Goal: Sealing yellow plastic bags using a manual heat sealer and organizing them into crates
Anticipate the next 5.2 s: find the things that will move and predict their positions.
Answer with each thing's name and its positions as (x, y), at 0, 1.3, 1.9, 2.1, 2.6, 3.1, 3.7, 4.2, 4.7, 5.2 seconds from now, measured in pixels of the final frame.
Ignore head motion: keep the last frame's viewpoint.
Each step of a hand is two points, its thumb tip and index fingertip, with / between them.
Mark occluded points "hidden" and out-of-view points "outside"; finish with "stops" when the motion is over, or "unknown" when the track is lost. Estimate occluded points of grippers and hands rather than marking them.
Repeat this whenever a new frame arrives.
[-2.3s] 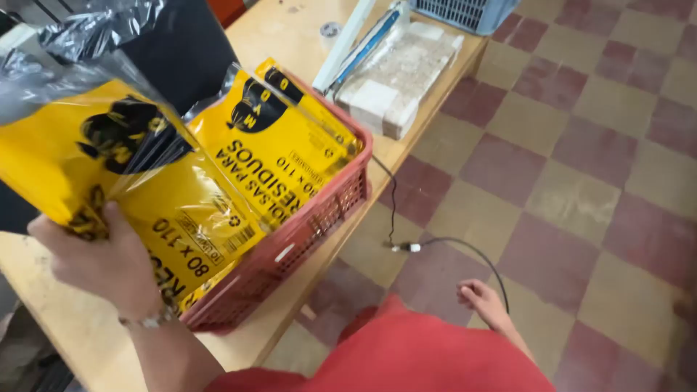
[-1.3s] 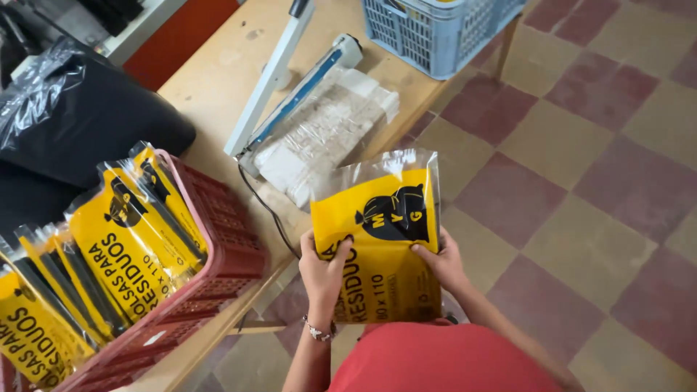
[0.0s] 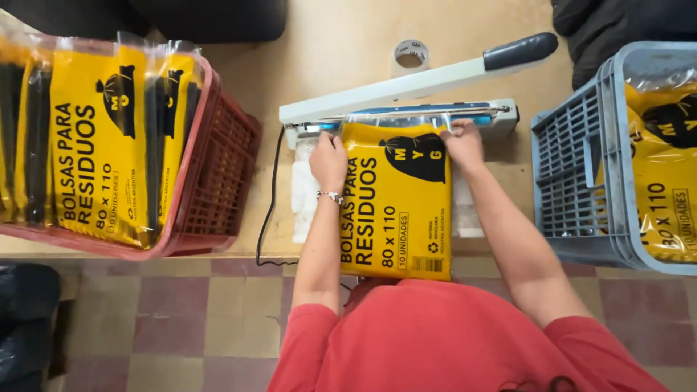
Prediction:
yellow pack of garbage bags: (396, 198) (393, 190) (394, 186) (394, 187) (395, 190) (392, 189) (397, 186) (397, 180) (394, 185) (392, 183)
heat sealer lever with black grip: (419, 82) (419, 82) (419, 82) (419, 82) (400, 109) (399, 116) (402, 115) (401, 114) (399, 112) (407, 94)
left hand: (336, 139)/(334, 141) (405, 147)/(383, 128) (410, 153)/(377, 131) (411, 154)/(376, 132) (413, 152)/(377, 134) (381, 165)/(344, 143) (358, 160)/(342, 172) (403, 153)/(367, 132) (407, 163)/(372, 138) (406, 163)/(371, 143)
right hand: (436, 133)/(448, 125) (435, 120)/(441, 123) (409, 154)/(407, 135) (416, 127)/(417, 115) (406, 86)/(414, 92) (409, 95)/(413, 102) (414, 92)/(423, 105) (407, 90)/(420, 102) (400, 89)/(418, 103) (397, 71)/(417, 82)

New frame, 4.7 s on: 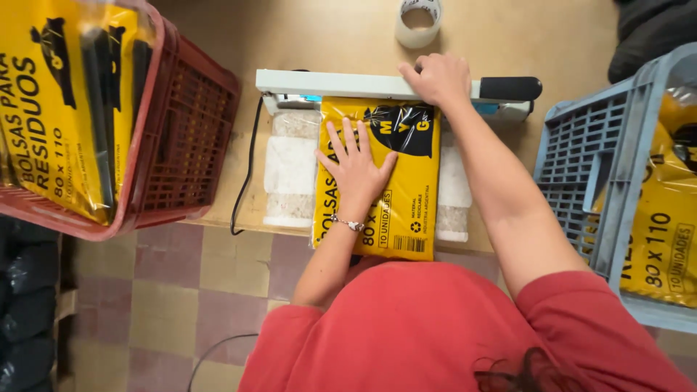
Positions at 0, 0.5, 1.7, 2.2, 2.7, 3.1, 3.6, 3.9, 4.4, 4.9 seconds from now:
heat sealer lever with black grip: (399, 87) (408, 71) (417, 55) (417, 55) (417, 55) (408, 71) (397, 83) (397, 85) (392, 86) (390, 87)
left hand: (395, 154)/(360, 122) (393, 157)/(358, 128) (312, 105)/(309, 104) (346, 107)/(346, 102) (425, 156)/(417, 113) (425, 156)/(415, 116) (409, 154)/(398, 117) (354, 146)/(319, 121) (343, 142)/(327, 141) (348, 131)/(330, 134)
right hand: (401, 62)/(421, 79) (397, 44)/(420, 58) (445, 97)/(454, 100) (445, 93)/(438, 92) (449, 75)/(442, 80) (404, 43)/(424, 63) (401, 59)/(419, 69) (397, 69)/(419, 75) stops

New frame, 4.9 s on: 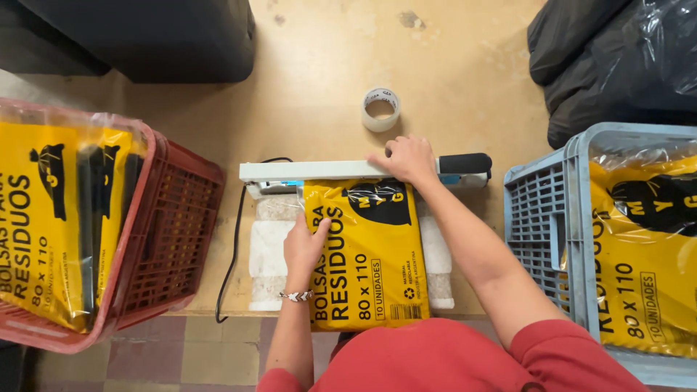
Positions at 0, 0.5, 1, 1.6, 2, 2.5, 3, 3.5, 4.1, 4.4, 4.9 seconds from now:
yellow pack of garbage bags: (365, 252) (365, 254) (369, 254) (372, 255) (375, 260) (375, 281) (374, 328) (382, 321) (385, 350) (393, 355) (419, 354)
heat sealer lever with black grip: (365, 169) (365, 169) (360, 167) (359, 166) (361, 164) (366, 159) (379, 162) stops
left hand: (329, 216)/(313, 218) (329, 216)/(309, 216) (331, 217)/(313, 219) (331, 215)/(314, 219) (333, 215)/(316, 219) (329, 231)/(320, 230) (322, 273)/(315, 263) (318, 273)/(316, 275) (305, 230)/(309, 229) (308, 242)/(309, 230) (366, 243)/(349, 220)
right hand: (365, 156)/(389, 160) (366, 156)/(390, 159) (369, 154)/(394, 156) (369, 153)/(396, 159) (369, 153)/(393, 155) (352, 187)/(358, 167) (370, 215)/(396, 224) (448, 228)/(441, 216) (445, 219)/(442, 227) (451, 212)/(453, 223) (466, 217)/(460, 227)

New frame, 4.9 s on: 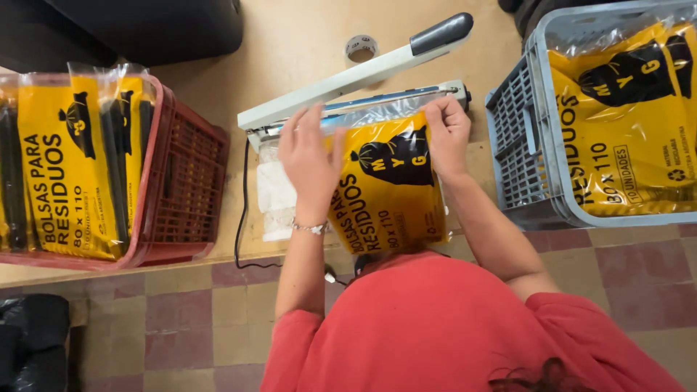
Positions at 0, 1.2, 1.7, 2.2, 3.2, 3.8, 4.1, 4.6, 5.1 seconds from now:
yellow pack of garbage bags: (387, 180) hidden hidden (570, 110) stops
yellow pack of garbage bags: (63, 166) (63, 166) (63, 166) (81, 163) (348, 159) (362, 185) (358, 185) (363, 185) (366, 189)
left hand: (342, 127)/(323, 105) (333, 181)/(321, 180) (177, 188)/(174, 195) (109, 195)/(95, 184) (366, 202)/(355, 185) (308, 171)/(282, 159) (351, 194)/(343, 168) (352, 180)/(318, 156) (300, 136)/(299, 135)

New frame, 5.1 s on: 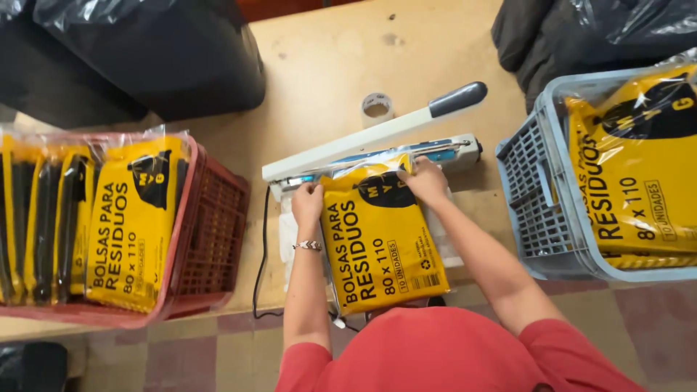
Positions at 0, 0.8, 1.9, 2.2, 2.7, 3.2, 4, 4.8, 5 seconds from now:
yellow pack of garbage bags: (381, 234) (372, 224) (372, 223) (374, 223) (372, 222) (372, 222) (371, 224) (366, 227) (368, 228)
heat sealer lever with black grip: (376, 134) (376, 134) (376, 134) (376, 134) (376, 134) (376, 134) (370, 136) (368, 157) (369, 156)
left hand: (321, 186)/(320, 185) (311, 175)/(312, 175) (306, 178)/(300, 181) (355, 184)/(344, 175) (386, 191)/(355, 175) (379, 189)/(342, 173) (379, 193)/(340, 168) (374, 192)/(338, 178) (372, 191)/(358, 173)
right hand: (393, 176)/(410, 166) (407, 165)/(412, 165) (406, 158)/(403, 155) (406, 160)/(404, 157) (409, 158)/(405, 155) (408, 156)/(406, 155) (365, 115)/(369, 121) (378, 136)/(386, 141) (378, 137)/(385, 142)

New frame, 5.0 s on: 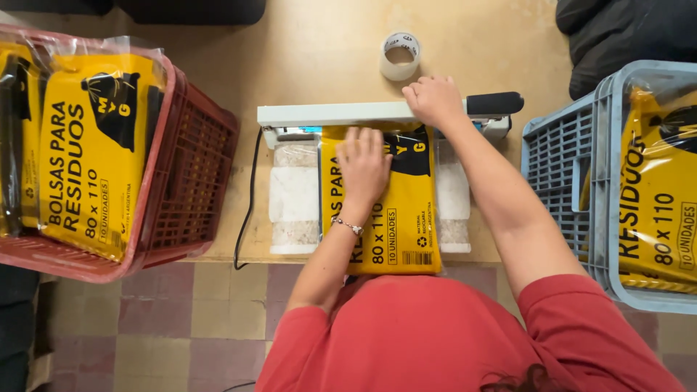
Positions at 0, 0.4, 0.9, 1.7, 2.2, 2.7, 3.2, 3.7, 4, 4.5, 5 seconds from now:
heat sealer lever with black grip: (390, 110) (394, 109) (388, 111) (390, 116) (391, 117) (390, 118) (391, 118) (392, 118) (392, 117) (395, 111) (413, 98)
left hand: (390, 155)/(378, 131) (449, 174)/(438, 137) (446, 174)/(438, 137) (338, 181)/(310, 166) (347, 171)/(325, 174) (348, 165)/(333, 171) (351, 164)/(334, 170) (353, 164)/(334, 170) (353, 165)/(333, 170) (352, 171)/(332, 170) (347, 198)/(338, 198)
right hand: (406, 89)/(412, 95) (410, 84)/(416, 96) (403, 89)/(409, 95) (406, 95)/(410, 103) (409, 97)/(411, 105) (411, 98)/(414, 107) (412, 98)/(415, 107) (413, 98)/(416, 106) (413, 96)/(416, 105) (412, 84)/(416, 90) (411, 189)/(441, 162)

